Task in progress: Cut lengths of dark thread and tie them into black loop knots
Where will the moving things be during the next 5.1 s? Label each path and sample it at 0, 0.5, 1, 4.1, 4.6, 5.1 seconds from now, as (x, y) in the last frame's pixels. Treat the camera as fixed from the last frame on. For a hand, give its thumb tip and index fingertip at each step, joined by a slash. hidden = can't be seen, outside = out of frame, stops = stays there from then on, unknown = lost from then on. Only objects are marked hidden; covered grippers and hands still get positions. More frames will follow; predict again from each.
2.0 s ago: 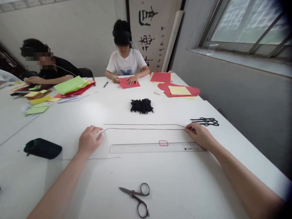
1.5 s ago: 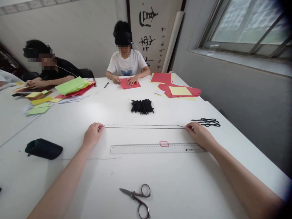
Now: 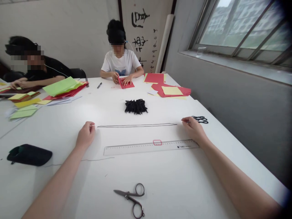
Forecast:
dark thread spool: (31, 155) (31, 155) (40, 147) (33, 152) stops
length of dark thread: (98, 160) (98, 160) (98, 160) (137, 175) (136, 119) hidden
right hand: (183, 122)/(182, 122) (176, 125)/(174, 124) (142, 144)/(141, 143) (142, 139)/(141, 147) unknown

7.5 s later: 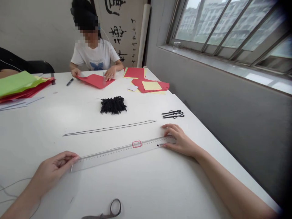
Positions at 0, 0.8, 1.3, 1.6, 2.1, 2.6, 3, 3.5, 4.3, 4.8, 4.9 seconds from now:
length of dark thread: (124, 147) (123, 148) (125, 147) (125, 147) (125, 147) (126, 147) (124, 151) (119, 155) (126, 149) stops
left hand: (78, 159)/(75, 159) (77, 160)/(75, 159) (75, 160)/(76, 160) (73, 161)/(75, 162) (71, 162)/(73, 163) (70, 163)/(71, 165) (73, 168)/(75, 167) (73, 168)/(76, 170) (70, 161)/(72, 163) (69, 163)/(72, 165) (69, 164)/(72, 165)
right hand: (163, 145)/(165, 138) (164, 145)/(167, 138) (164, 145)/(167, 138) (163, 144)/(167, 138) (163, 144)/(167, 138) outside/(117, 209) (88, 195)/(81, 190) (76, 168)/(76, 169) (89, 157)/(92, 159) stops

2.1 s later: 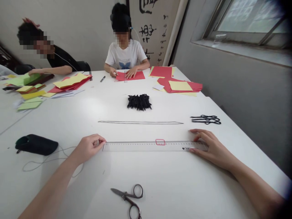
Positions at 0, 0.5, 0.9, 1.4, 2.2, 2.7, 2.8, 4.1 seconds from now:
length of dark thread: (149, 141) (149, 142) (149, 145) (146, 146) (150, 143) stops
left hand: (105, 142)/(105, 144) (104, 143)/(104, 144) (108, 146)/(108, 147) (109, 146)/(109, 149) (104, 141)/(104, 144) stops
right hand: (190, 147)/(195, 142) (146, 200)/(142, 191) (121, 170)/(116, 164) (111, 147)/(110, 148) (118, 142)/(119, 145) stops

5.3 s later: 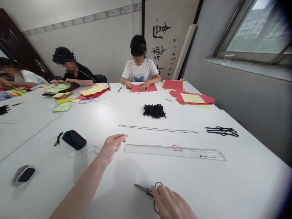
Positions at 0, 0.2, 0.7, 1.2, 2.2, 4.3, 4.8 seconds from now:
small metal scissors: (149, 192) (137, 155) (135, 154) (134, 154) (134, 157) (142, 196) (142, 196)
right hand: (160, 191)/(150, 186) (140, 165)/(142, 166) (132, 154)/(137, 163) (131, 154)/(137, 163) (135, 164)/(138, 166) (153, 206)/(148, 191) (152, 207)/(147, 190)

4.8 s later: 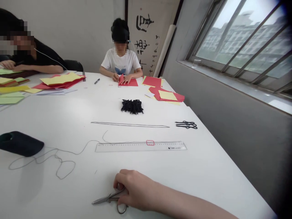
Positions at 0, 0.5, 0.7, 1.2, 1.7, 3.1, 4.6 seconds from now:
length of dark thread: (141, 142) (141, 142) (141, 142) (144, 141) (148, 144) (147, 148) (146, 153)
right hand: (119, 208)/(115, 191) (117, 197)/(114, 187) (117, 146)/(115, 147) (108, 131)/(109, 133) (107, 144)/(108, 146) (115, 154)/(117, 159) (116, 151)/(113, 154)

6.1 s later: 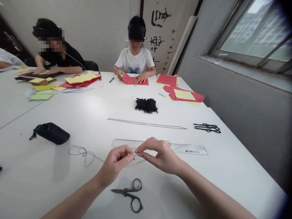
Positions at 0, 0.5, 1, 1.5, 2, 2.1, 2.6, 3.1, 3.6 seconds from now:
length of dark thread: (176, 149) (175, 150) (164, 153) (167, 153) (165, 153) (165, 153) (165, 153) (171, 151) (171, 151)
right hand: (140, 154)/(137, 156) (141, 148)/(138, 150) (135, 150)/(131, 149) (139, 148)/(131, 145) (134, 150)/(130, 151) (135, 149)/(130, 150) (134, 151)/(135, 154) (138, 150)/(133, 151) (139, 153)/(135, 156)

